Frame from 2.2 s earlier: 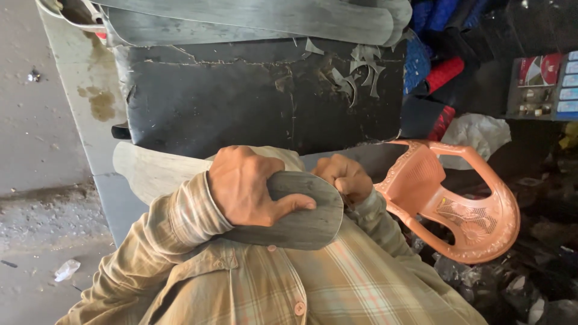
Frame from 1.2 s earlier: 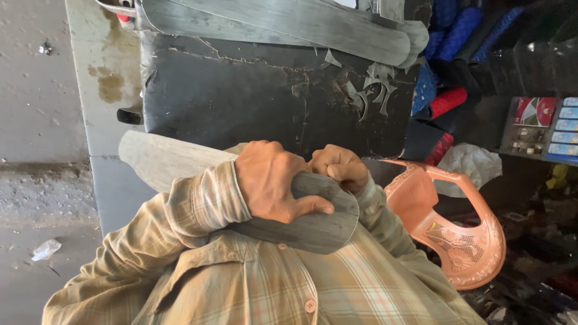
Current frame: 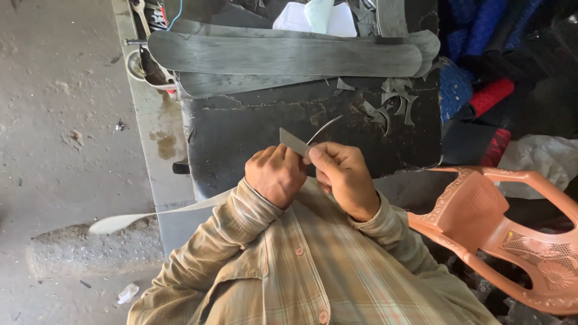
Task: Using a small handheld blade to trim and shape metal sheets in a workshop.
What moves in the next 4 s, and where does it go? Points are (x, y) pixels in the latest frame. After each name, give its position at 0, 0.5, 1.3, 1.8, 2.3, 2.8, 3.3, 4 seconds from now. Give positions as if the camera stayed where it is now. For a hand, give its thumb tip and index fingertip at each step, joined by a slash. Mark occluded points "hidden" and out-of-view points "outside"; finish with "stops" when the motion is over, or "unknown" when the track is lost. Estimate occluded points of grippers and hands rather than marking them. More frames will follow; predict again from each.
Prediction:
long grey strip with rounded ends: (206, 203) (204, 207) (309, 163) (275, 155) (257, 159) (292, 168) (344, 122) (310, 131)
small blade with yellow handle: (298, 145) (308, 133) (365, 141) (328, 143) (378, 100) (384, 107) hidden hidden
left hand: (298, 156)/(294, 159) (310, 150)/(299, 161) (301, 148)/(281, 153) (285, 164)/(294, 146) (290, 169)/(287, 155) (308, 125)/(297, 123) (290, 163)/(288, 160) (185, 111)/(178, 104)
right hand: (316, 151)/(307, 167) (334, 133)/(328, 147) (381, 146)/(370, 160) (350, 154)/(337, 172) (385, 111)/(377, 121) (390, 134)/(377, 120) (493, 126)/(489, 119) (474, 163)/(476, 162)

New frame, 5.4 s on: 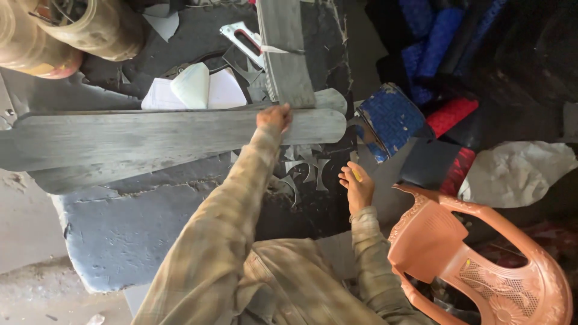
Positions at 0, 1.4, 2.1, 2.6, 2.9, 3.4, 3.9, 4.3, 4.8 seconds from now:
small blade with yellow handle: (356, 172) (303, 138) (329, 94) (403, 75) (502, 50) (331, 160) (294, 174) (285, 172) (258, 150)
long grey square-cut strip: (284, 45) (154, 205) (142, 195) (166, 45) outside (145, 219) (127, 247) (167, 232) (192, 207)
left hand: (289, 110)/(289, 113) outside outside unknown
right hand: (346, 168)/(347, 163) (288, 141)/(290, 136) (309, 103)/(321, 95) (434, 46)/(438, 42) (501, 28)/(507, 22) (321, 161)/(324, 156) (293, 182)/(296, 168) (288, 179)/(287, 172) (270, 153)/(256, 147)

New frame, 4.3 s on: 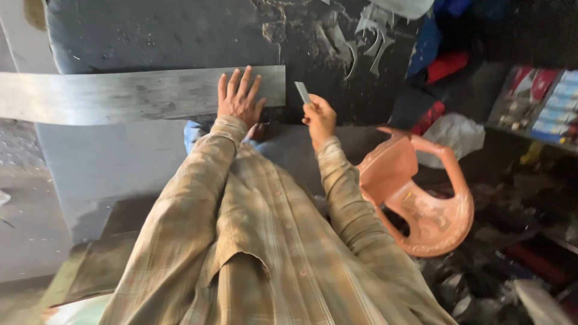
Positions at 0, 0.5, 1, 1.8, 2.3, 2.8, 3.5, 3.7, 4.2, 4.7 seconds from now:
small blade with yellow handle: (304, 95) (294, 57) (292, 43) (305, 49) (307, 66) (297, 84) (273, 89) (276, 93) (311, 92) (311, 92)
long grey square-cut strip: (135, 96) (177, 81) (216, 72) (212, 62) (189, 61) (167, 60) (149, 45) (155, 44) (195, 77) (333, 139)
left hand: (264, 101)/(258, 75) (282, 88)/(276, 62) (283, 75)/(277, 49) (283, 70)/(277, 45) (286, 76)/(281, 49) (279, 82)/(275, 55) (269, 73)/(269, 50) (277, 86)/(271, 44) (297, 105)/(299, 47) (369, 109)/(367, 100)
right hand: (306, 104)/(306, 96) (305, 67)/(298, 52) (307, 53)/(296, 40) (317, 65)/(309, 48) (311, 82)/(311, 64) (290, 101)/(299, 84) (264, 96)/(273, 88) (275, 98)/(276, 94) (325, 98)/(315, 90) (380, 126)/(425, 130)

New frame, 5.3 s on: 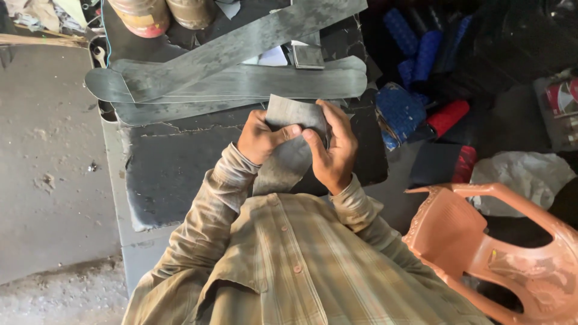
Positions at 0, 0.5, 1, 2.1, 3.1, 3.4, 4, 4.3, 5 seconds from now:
long grey square-cut strip: (289, 158) (289, 152) (294, 154) (294, 146) (299, 133) (304, 128) (313, 118) (322, 111) (301, 143)
left hand: (297, 131)/(300, 126) (297, 125)/(299, 126) (301, 135)/(302, 130) (299, 123)/(299, 121) (303, 132)/(295, 128) (306, 130)/(295, 138) (321, 120)/(302, 132) (323, 108)/(309, 116) (310, 116)/(309, 113)
right hand: (307, 130)/(322, 104) (304, 123)/(332, 93) (331, 122)/(318, 120) (316, 132)/(318, 123) (318, 115)/(326, 115) (319, 112)/(328, 119) (329, 109)/(333, 109) (326, 114)/(327, 120) (347, 113)/(348, 104)

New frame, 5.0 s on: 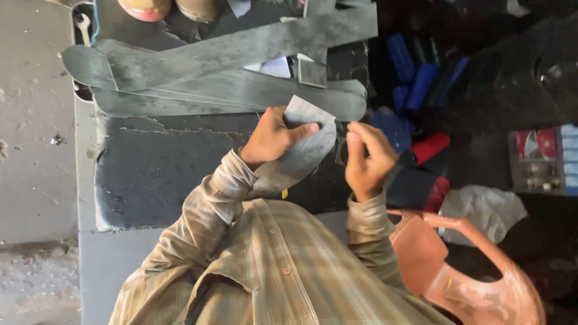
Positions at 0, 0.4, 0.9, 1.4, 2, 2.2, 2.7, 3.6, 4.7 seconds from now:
long grey square-cut strip: (300, 152) (314, 151) (313, 162) (322, 179) (322, 186) (333, 181) (320, 165) (315, 160) (294, 139)
left hand: (315, 127)/(313, 122) (315, 135)/(296, 108) (315, 148)/(301, 120) (323, 176)/(315, 148) (327, 189)/(330, 176) (330, 189)/(333, 177) (331, 169)/(329, 160) (306, 146)/(300, 155) (289, 126)/(285, 134)
right hand: (353, 131)/(356, 122) (339, 133)/(349, 120) (314, 144)/(307, 116) (323, 170)/(315, 139) (334, 188)/(343, 180) (340, 186)/(346, 182) (329, 160)/(331, 162) (333, 149)/(335, 130) (296, 169)/(302, 171)

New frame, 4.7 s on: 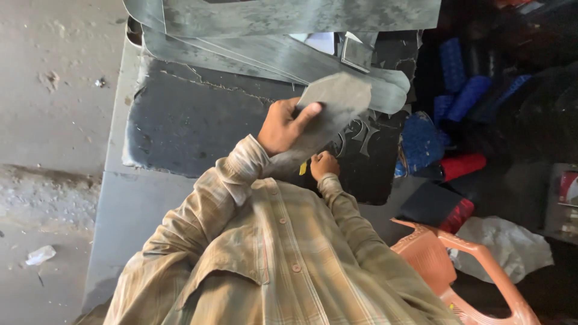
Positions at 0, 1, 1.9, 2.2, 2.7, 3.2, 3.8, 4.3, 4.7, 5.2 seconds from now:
small blade with yellow handle: (303, 167) (318, 97) (324, 97) (328, 91) (464, 89) (344, 114) (335, 118) (335, 114) (343, 118) (340, 120)
long grey square-cut strip: (321, 122) (324, 125) (339, 94) (337, 99) (336, 137) (330, 131) (328, 132) (328, 133) (332, 137) (329, 138)
left hand: (318, 106)/(311, 114) (323, 113)/(309, 122) (329, 116)/(315, 127) (330, 117)/(316, 128) (326, 127)/(307, 139) (335, 138)/(320, 140) (328, 140)/(321, 141) (330, 143)/(322, 144) (331, 145)/(319, 148) (330, 148)/(322, 150)
right hand: (312, 155)/(318, 159) (330, 105)/(334, 102) (342, 95)/(338, 108) (356, 89)/(345, 105) (466, 107)/(459, 110) (353, 132)/(336, 142) (350, 128)/(340, 145) (349, 126)/(337, 143) (357, 129)/(344, 142) (355, 129)/(342, 142)

